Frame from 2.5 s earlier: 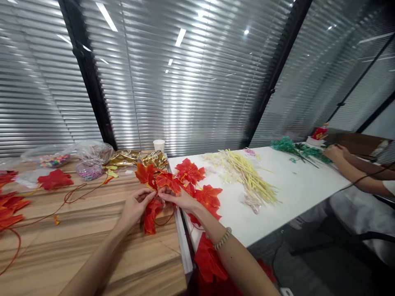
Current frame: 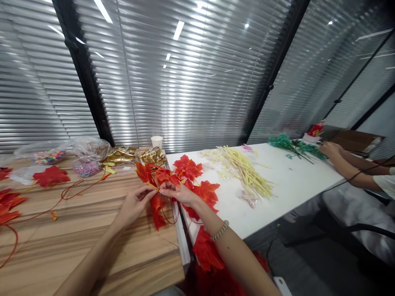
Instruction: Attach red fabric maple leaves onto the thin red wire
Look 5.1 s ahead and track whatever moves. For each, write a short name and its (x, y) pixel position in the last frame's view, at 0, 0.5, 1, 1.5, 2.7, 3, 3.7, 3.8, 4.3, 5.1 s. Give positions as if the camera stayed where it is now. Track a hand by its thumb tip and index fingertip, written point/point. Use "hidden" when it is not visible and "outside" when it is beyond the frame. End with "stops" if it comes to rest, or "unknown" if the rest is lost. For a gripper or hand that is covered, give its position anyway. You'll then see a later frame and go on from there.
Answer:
thin red wire: (171, 221) (169, 220) (168, 219) (166, 216) (174, 196) (174, 195) (175, 195) (174, 194) (174, 195) (164, 200)
left hand: (158, 192)/(160, 194) (157, 193)/(158, 193) (157, 190)/(157, 192) (157, 190)/(157, 191) (157, 190)/(157, 189) (157, 191)/(156, 188) (158, 191)/(156, 190) (159, 191)/(157, 191) (159, 192)/(157, 191) (157, 189)/(154, 188)
right hand: (160, 193)/(163, 195) (160, 192)/(161, 195) (160, 192)/(159, 193) (158, 191)/(157, 189) (161, 185)/(158, 188) (161, 186)/(158, 190) (159, 187)/(158, 189) (159, 187)/(158, 189) (159, 188)/(158, 190) (159, 190)/(154, 187)

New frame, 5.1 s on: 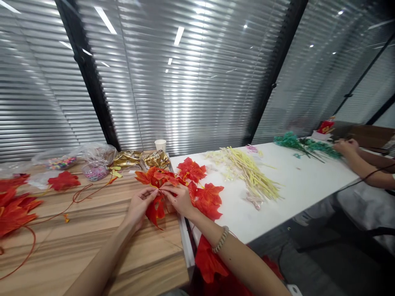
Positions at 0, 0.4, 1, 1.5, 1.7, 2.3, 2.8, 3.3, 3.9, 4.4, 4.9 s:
red fabric maple leaf sprig: (154, 193) (154, 194) (153, 192) (152, 204) (154, 204) (161, 181) (186, 164) (188, 163) (172, 183) (171, 184) (166, 185)
thin red wire: (167, 201) (172, 198) (169, 203) (168, 209) (169, 208) (173, 199) (152, 182) (138, 193) (143, 199) (139, 200) (141, 207)
left hand: (159, 191)/(157, 189) (161, 192)/(160, 189) (160, 190)/(160, 188) (162, 192)/(161, 191) (161, 191)/(160, 192) (177, 207)/(178, 198) (150, 188)/(153, 191) (140, 181)/(145, 182) (145, 184)/(147, 185) (143, 182)/(144, 181) (154, 187)/(157, 188)
right hand: (162, 191)/(157, 189) (163, 190)/(158, 189) (165, 190)/(158, 184) (164, 193)/(156, 188) (164, 193)/(158, 189) (176, 179)/(172, 177) (196, 166)/(194, 167) (195, 167)/(194, 168) (180, 178)/(177, 177) (183, 174)/(183, 172) (171, 190)/(171, 183)

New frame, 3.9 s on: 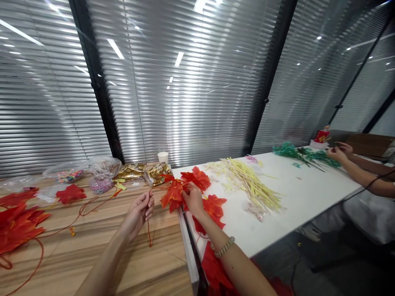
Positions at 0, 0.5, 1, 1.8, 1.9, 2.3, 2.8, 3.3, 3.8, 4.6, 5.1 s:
red fabric maple leaf sprig: (175, 194) (175, 195) (170, 195) (170, 198) (170, 198) (169, 196) (164, 197) stops
thin red wire: (149, 210) (145, 211) (147, 218) (147, 221) (148, 221) (148, 224) (155, 223) (153, 237) (158, 237) (163, 236) (173, 228)
left hand: (151, 195)/(152, 196) (149, 193)/(150, 193) (159, 198)/(162, 199) (159, 198)/(162, 200) (158, 198)/(160, 198) (160, 200)/(162, 205) (167, 206)/(169, 209) (171, 215)/(173, 217) (172, 218)/(174, 220) (173, 219)/(177, 219) (172, 218)/(171, 224)
right hand: (183, 189)/(180, 188) (186, 185)/(186, 183) (176, 200)/(175, 193) (180, 189)/(178, 181) (179, 190)/(179, 178) (177, 190)/(172, 186) (173, 194)/(168, 189) (172, 194)/(169, 190) (170, 198)/(163, 197) (170, 199)/(163, 199) (172, 197)/(166, 198)

